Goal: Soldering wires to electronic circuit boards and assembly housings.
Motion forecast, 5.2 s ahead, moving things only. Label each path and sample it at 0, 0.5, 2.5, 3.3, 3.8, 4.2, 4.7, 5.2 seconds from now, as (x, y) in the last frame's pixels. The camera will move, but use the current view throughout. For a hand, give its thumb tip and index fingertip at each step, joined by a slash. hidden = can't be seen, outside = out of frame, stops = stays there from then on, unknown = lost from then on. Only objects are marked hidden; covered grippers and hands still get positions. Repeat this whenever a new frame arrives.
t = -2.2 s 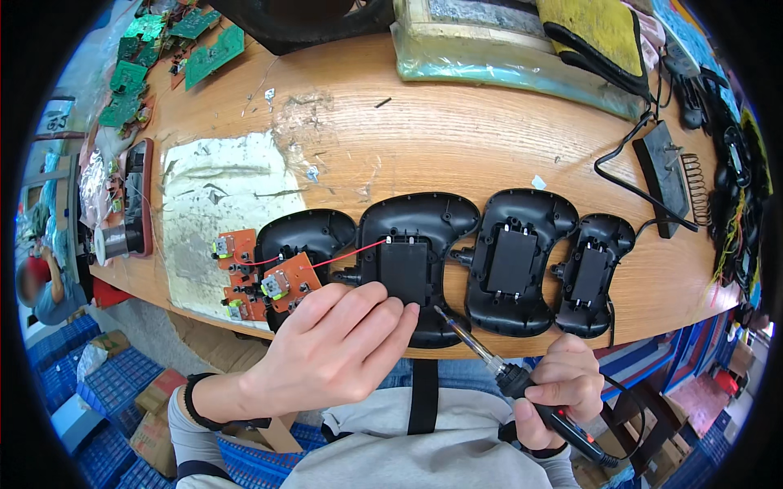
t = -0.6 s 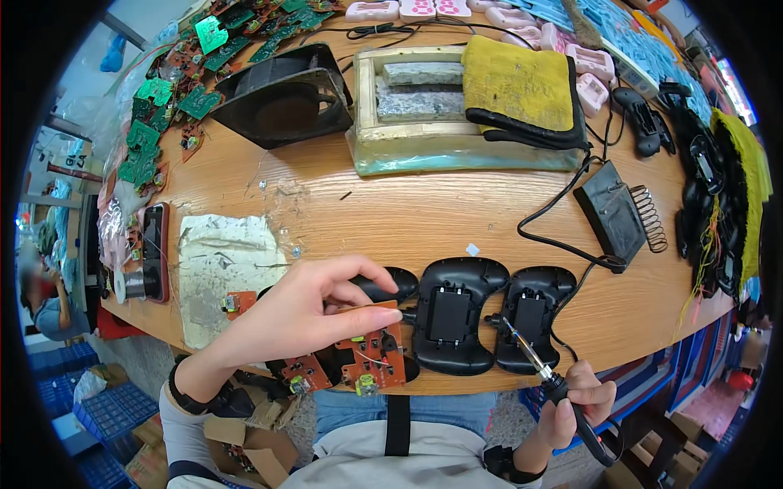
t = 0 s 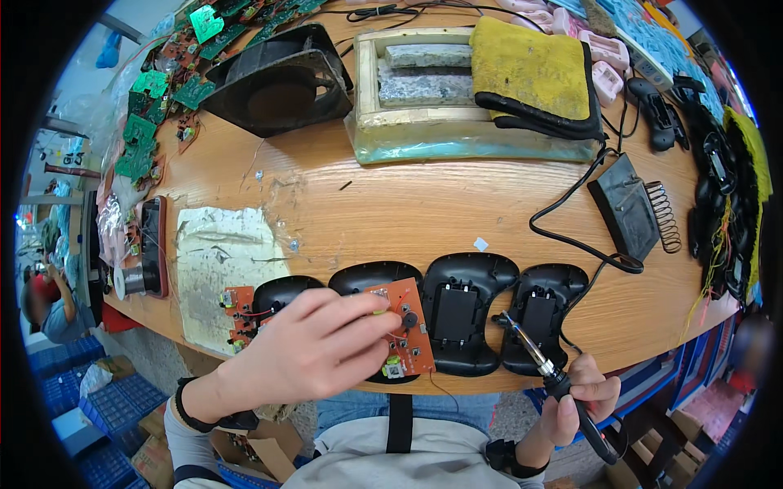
soldering iron: (558, 385) (552, 392) (519, 354) (515, 348) (529, 353) (533, 358) (557, 369) (564, 377)
orange and green circuit board with wires: (396, 328) (404, 326) (412, 342) stops
left hand: (360, 356)/(377, 342) (388, 361)/(408, 349) (400, 312)/(427, 289) (414, 302)/(429, 290) (406, 307)/(427, 288) (403, 311)/(425, 288) (434, 350)/(454, 324) (457, 379)/(480, 361)
right hand: (565, 399)/(581, 392) (560, 407)/(576, 400) (518, 368)/(542, 358) (516, 363)/(539, 354) (527, 369)/(548, 358) (533, 375)/(556, 363) (558, 384)/(581, 373) (569, 390)/(591, 378)

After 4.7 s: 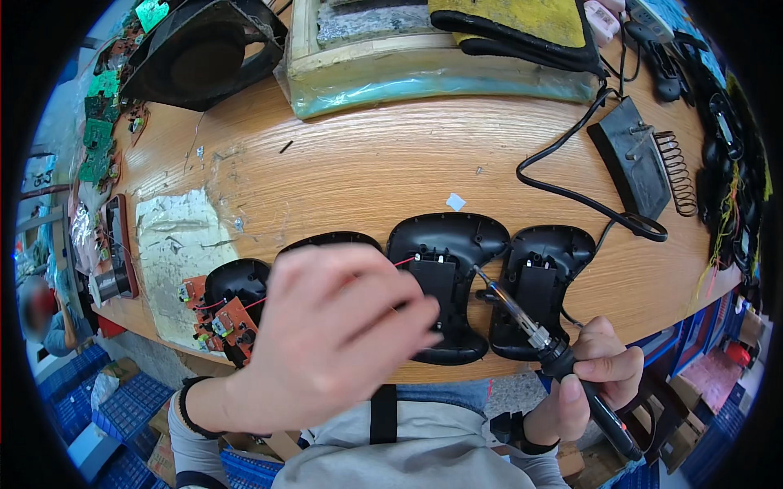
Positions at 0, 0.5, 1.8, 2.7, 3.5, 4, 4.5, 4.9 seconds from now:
soldering iron: (557, 359) (565, 369) (556, 372) (523, 390) (512, 391) (508, 392) (506, 396) (513, 399)
left hand: (404, 338)/(424, 308) (437, 367)/(463, 346) (403, 336)/(424, 322) (394, 350)/(413, 331) (394, 354)/(420, 324) (397, 353)/(419, 324) (396, 355)/(421, 330) (398, 356)/(424, 329)
right hand: (558, 380)/(587, 365) (572, 386)/(598, 369) (565, 390)/(592, 376) (522, 407)/(549, 394) (510, 408)/(535, 398) (506, 409)/(530, 401) (504, 412)/(522, 407) (507, 415)/(528, 410)

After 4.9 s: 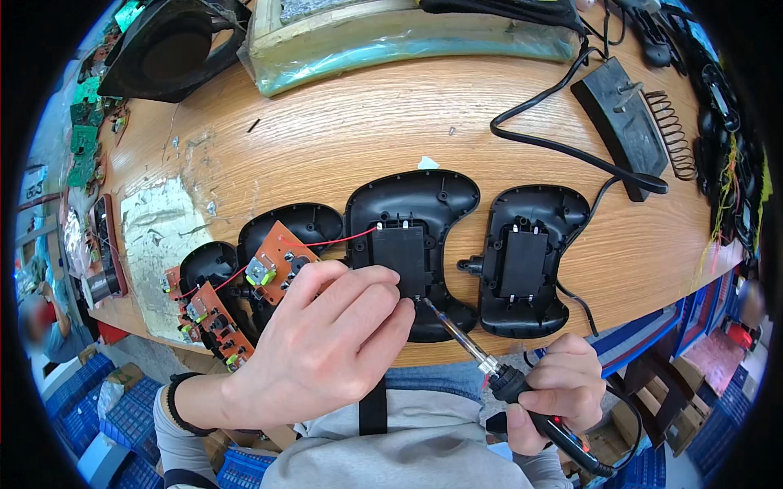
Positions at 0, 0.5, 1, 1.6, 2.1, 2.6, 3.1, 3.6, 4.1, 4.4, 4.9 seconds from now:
soldering iron: (508, 384) (508, 386) (549, 381) (617, 346) (623, 361) (628, 358) (626, 345) (619, 342) (615, 343) (615, 345) (607, 343)
orange and green circuit board with wires: hidden hidden hidden (118, 88) (76, 135) (130, 171) (465, 327) (421, 288) (419, 285) (443, 289) (454, 304)
left hand: (377, 338)/(404, 307) (377, 337)/(402, 309) (336, 325)/(354, 294) (130, 128)/(115, 103) (53, 152)/(60, 137) (360, 337)/(375, 326) (430, 313)/(458, 294) (368, 334)/(392, 322) (372, 321)/(380, 307) (399, 285)/(413, 268) (474, 247)/(487, 228)
right hand: (502, 401)/(525, 395) (504, 405)/(524, 395) (537, 405)/(574, 391) (622, 359)/(618, 368) (631, 383)/(637, 377) (637, 376)/(641, 372) (635, 361)/(639, 361) (629, 361)/(636, 357) (626, 361)/(633, 357) stops

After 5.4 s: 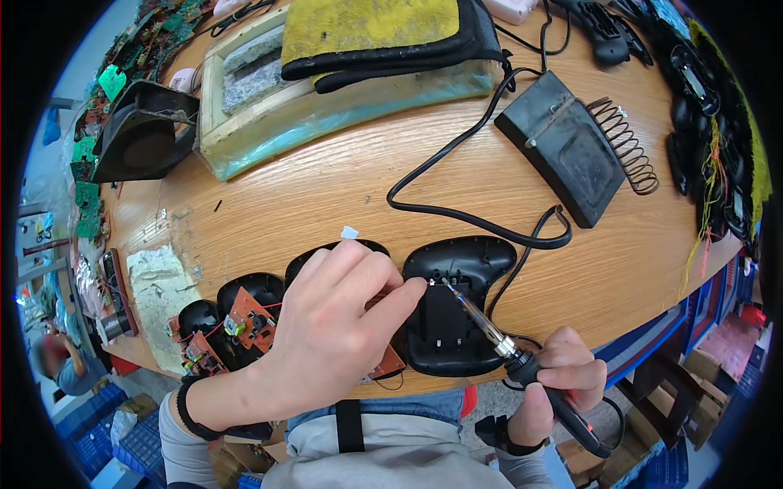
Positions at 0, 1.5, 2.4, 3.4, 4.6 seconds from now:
soldering iron: (524, 367) (519, 357) (515, 353) (527, 358) (536, 392)
left hand: (391, 300)/(410, 286) (400, 296)/(416, 278) (399, 298)/(412, 280) (396, 302)/(414, 281) (378, 400)/(381, 387)
right hand: (522, 383)/(554, 371) (516, 374)/(542, 367) (510, 370)/(537, 366) (522, 379)/(553, 369) (538, 412)/(563, 399)

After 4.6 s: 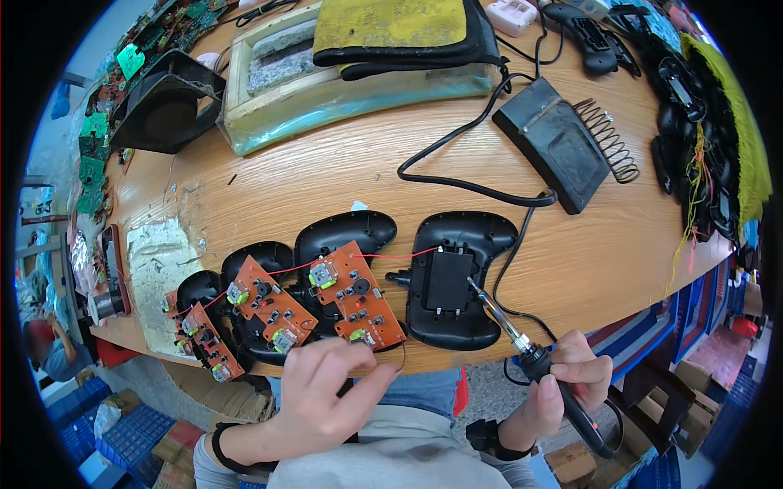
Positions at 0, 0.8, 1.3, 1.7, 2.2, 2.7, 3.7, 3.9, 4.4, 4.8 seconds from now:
soldering iron: (536, 363) (547, 361) (546, 365) (554, 359) (548, 359) (546, 363) (526, 377) (523, 379) (522, 383) (517, 386)
left hand: (379, 377)/(384, 361) (400, 391)/(432, 374) (423, 354)/(448, 341) (442, 369)/(468, 351) (432, 325)/(438, 314) (411, 316)/(422, 302) (426, 328)/(432, 319) stops
right hand: (539, 382)/(562, 370) (555, 377)/(573, 370) (554, 379)/(571, 374) (563, 374)/(580, 370) (558, 375)/(577, 369) (554, 378)/(577, 366) (530, 390)/(553, 380) (525, 393)/(548, 383) (519, 398)/(544, 387) (513, 401)/(534, 395)

